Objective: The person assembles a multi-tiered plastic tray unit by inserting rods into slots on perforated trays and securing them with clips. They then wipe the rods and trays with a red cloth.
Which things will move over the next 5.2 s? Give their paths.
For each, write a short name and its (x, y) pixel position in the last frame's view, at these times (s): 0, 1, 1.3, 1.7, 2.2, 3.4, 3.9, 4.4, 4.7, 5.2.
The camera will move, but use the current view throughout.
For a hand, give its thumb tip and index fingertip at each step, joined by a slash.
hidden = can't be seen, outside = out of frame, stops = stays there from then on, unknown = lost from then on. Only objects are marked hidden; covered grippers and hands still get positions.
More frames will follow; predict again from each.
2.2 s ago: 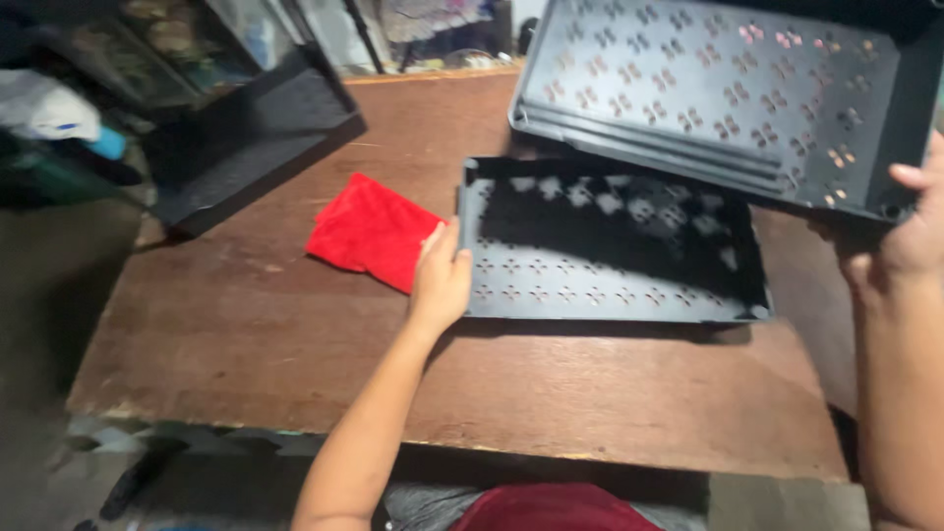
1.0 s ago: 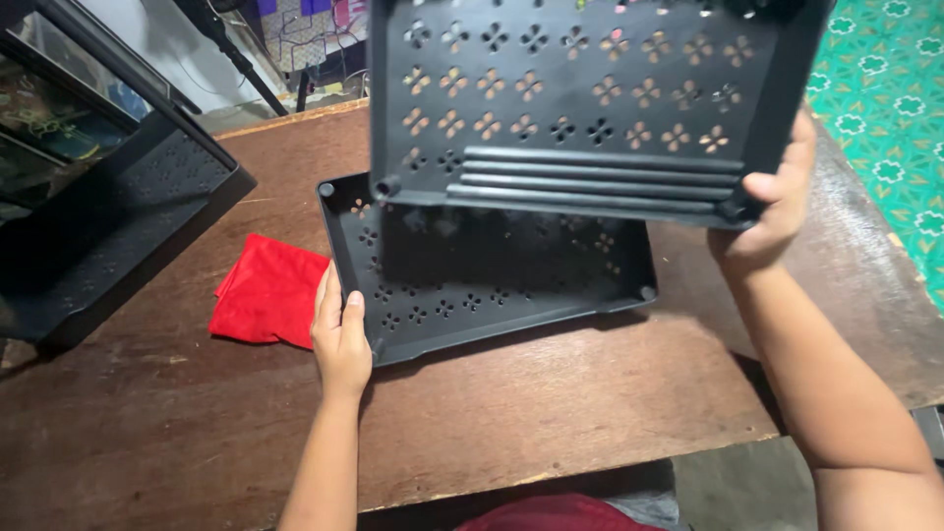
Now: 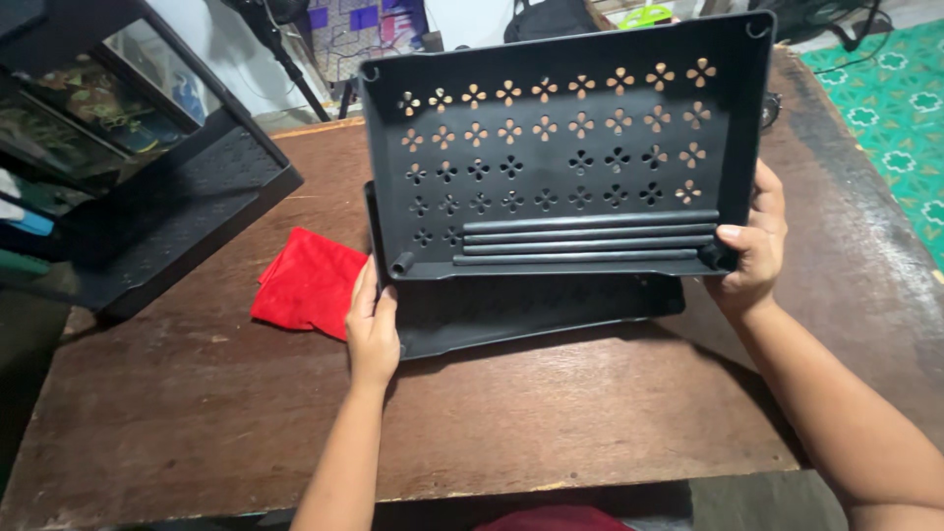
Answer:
black perforated tray: (524, 310) (489, 233) (469, 232) (514, 304) (543, 327) (535, 313) (438, 288) outside outside (105, 521)
black perforated tray with loose rods: (561, 155) (715, 96) (672, 102) (550, 179) (558, 210) (529, 209) (405, 175) (89, 428) stops
left hand: (388, 289)/(378, 252) (362, 280)/(347, 250) (347, 284)/(334, 252) (368, 274)/(374, 253) (406, 299)/(374, 257) (390, 272)/(354, 217) (214, 283)/(153, 197) outside outside outside
right hand: (737, 229)/(736, 152) (852, 158)/(814, 137) (822, 163)/(805, 131) (704, 209)/(682, 174) (696, 257)/(686, 237) (681, 204)/(644, 160) (619, 144)/(565, 93) (261, 450)/(243, 348) (243, 465)/(229, 363) (254, 459)/(233, 370)

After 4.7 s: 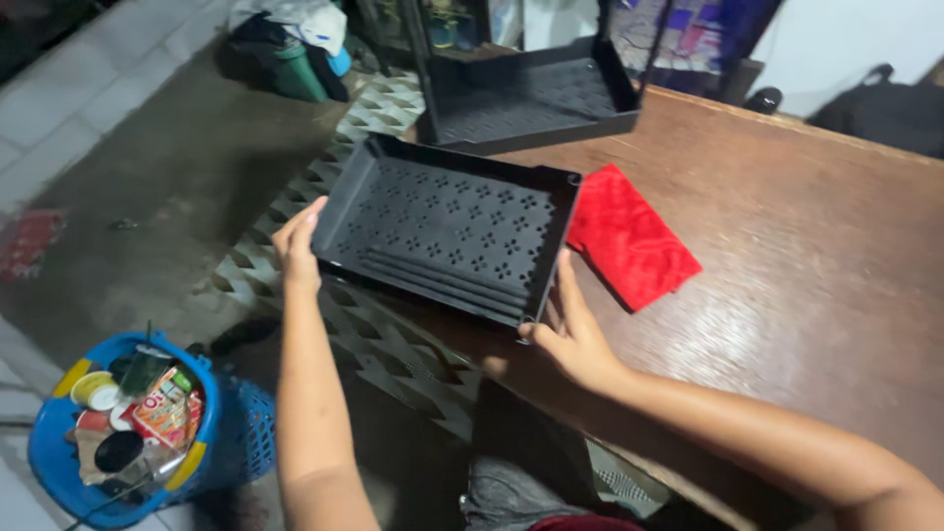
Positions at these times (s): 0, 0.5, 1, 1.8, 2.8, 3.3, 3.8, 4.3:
black perforated tray: (420, 307) (432, 300) (461, 314) stops
black perforated tray with loose rods: (445, 229) (441, 233) (427, 224) stops
black two-tier tray rack: (528, 74) (528, 74) (558, 33) (719, 37) outside outside (871, 186) (871, 186)
small packet of black hooks: hidden hidden hidden hidden hidden hidden (765, 246) (794, 239)
black support rod: hidden (436, 59) (436, 59) hidden (812, 148) (792, 158) (790, 171) (790, 171)
left hand: (309, 216)/(319, 202) (288, 198)/(314, 193) (411, 102)/(386, 83) (551, 93)/(551, 95) (810, 167)/(816, 151) (745, 229)/(764, 211) (776, 208)/(781, 208) (759, 223)/(772, 214)
right hand: (529, 331)/(564, 247) (535, 332)/(563, 254) (667, 45)/(687, 18) (832, 118)/(841, 105) outside outside (765, 264)/(761, 243) (824, 247)/(807, 226)

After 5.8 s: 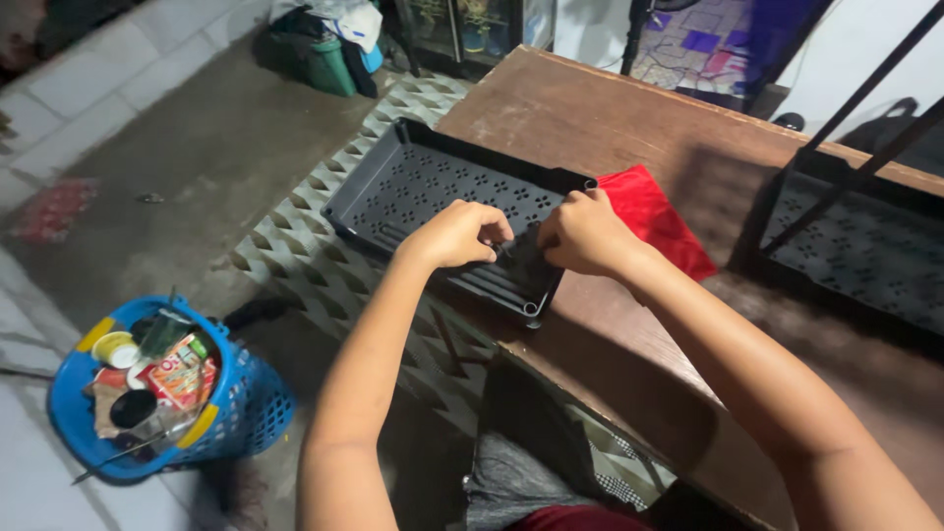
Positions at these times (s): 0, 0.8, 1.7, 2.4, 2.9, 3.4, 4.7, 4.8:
small packet of black hooks: (516, 251) (523, 251) (518, 242) (526, 232) (535, 228) stops
left hand: (491, 259)/(505, 237) (502, 267)/(510, 246) (509, 250)/(503, 230) (518, 225)/(502, 218) (521, 222)/(498, 220) (525, 225)/(500, 222) (520, 220)/(509, 202) (522, 222)/(513, 200)
right hand: (554, 257)/(548, 249) (542, 267)/(554, 250) (539, 249)/(531, 233) (537, 240)/(523, 216) (536, 247)/(533, 215) (536, 249)/(536, 212) (550, 219)/(551, 211) (548, 217)/(549, 211)

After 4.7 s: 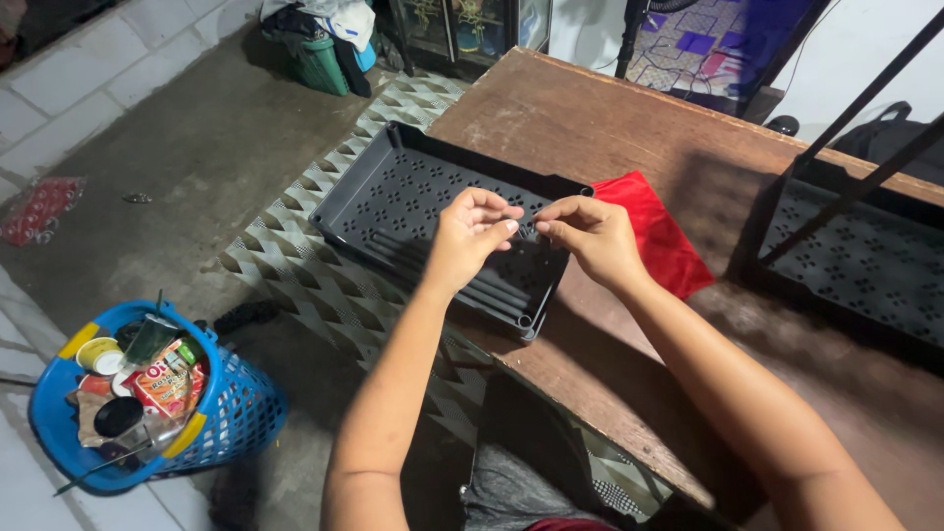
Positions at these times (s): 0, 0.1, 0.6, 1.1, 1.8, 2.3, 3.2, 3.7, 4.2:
small packet of black hooks: (528, 232) (529, 232) (528, 240) (527, 237) (515, 242) (506, 263) (554, 286) (590, 302) (590, 302)
left hand: (513, 224)/(503, 206) (516, 227)/(507, 204) (518, 229)/(507, 216) (521, 228)/(503, 226) (504, 220)/(489, 223) (497, 250)/(489, 245) (741, 223)/(726, 199) outside outside
right hand: (544, 224)/(545, 216) (542, 222)/(543, 216) (539, 236)/(532, 230) (536, 243)/(530, 226) (531, 254)/(530, 231) (532, 274)/(522, 261) (798, 277)/(800, 267) outside outside

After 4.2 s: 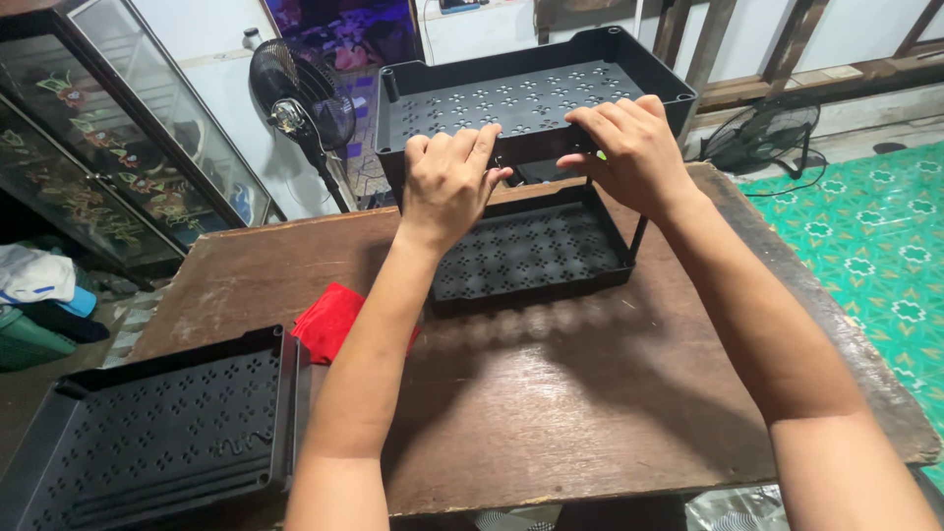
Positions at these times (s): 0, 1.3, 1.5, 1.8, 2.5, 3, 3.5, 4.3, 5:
black two-tier tray rack: (531, 170) (531, 170) (531, 170) (531, 170) (531, 170) (531, 170) (531, 170) (526, 178) (484, 187)
small black hook: (497, 159) (491, 133) (469, 109) (416, 170) (139, 460) (184, 452) (205, 439) (243, 416) (243, 416)
small black hook: (597, 148) (584, 102) (565, 101) (468, 142) (188, 427) (215, 439) hidden hidden hidden
black support rod: (389, 223) (389, 223) (389, 223) (389, 223) (389, 223) (389, 223) (389, 223) (389, 223) (344, 175)
left hand: (506, 171)/(495, 125) (501, 151)/(488, 100) (485, 133)/(466, 79) (427, 196)/(408, 134) (148, 483)/(126, 442) (188, 473)/(176, 441) (225, 411)/(203, 378) (445, 295)/(425, 271) (377, 275)/(358, 264)
right hand: (559, 166)/(572, 117) (571, 100)/(571, 86) (553, 108)/(556, 91) (457, 159)/(456, 126) (192, 440)/(187, 418) (221, 443)/(223, 433) (239, 401)/(232, 390) (627, 254)/(656, 228) (632, 220)/(658, 199)

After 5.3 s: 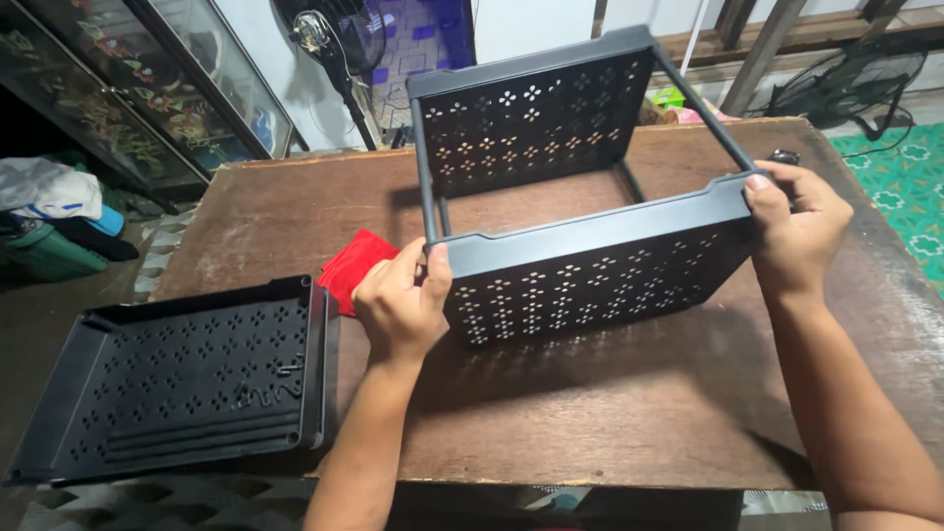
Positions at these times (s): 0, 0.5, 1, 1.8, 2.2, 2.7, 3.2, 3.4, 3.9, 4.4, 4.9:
black two-tier tray rack: (568, 199) (565, 214) (548, 196) (546, 180) (545, 176) (539, 178) (536, 177) (537, 184) (555, 184) (567, 181) (571, 176)
black support rod: (423, 170) (460, 255) (476, 256) (553, 235) (544, 229) (536, 232) (544, 233) (555, 237) (562, 236) (582, 249) (547, 309)
left hand: (443, 246)/(431, 243) (496, 289)/(474, 268) (522, 292)/(471, 248) (653, 254)/(611, 240) (675, 249)/(651, 230) (667, 251)/(629, 242) (588, 251)/(581, 218) (498, 243)/(482, 198) (456, 230)/(452, 208) (465, 243)/(460, 224) (477, 246)/(444, 201)
right hand: (762, 178)/(757, 173) (790, 142)/(804, 111) (605, 289)/(597, 254) (653, 241)/(674, 190) (661, 243)/(663, 183) (646, 247)/(659, 183) (645, 251)/(656, 185) (646, 251)/(656, 188) (568, 270)/(579, 223) (490, 266)/(503, 245) (527, 327)/(520, 296)

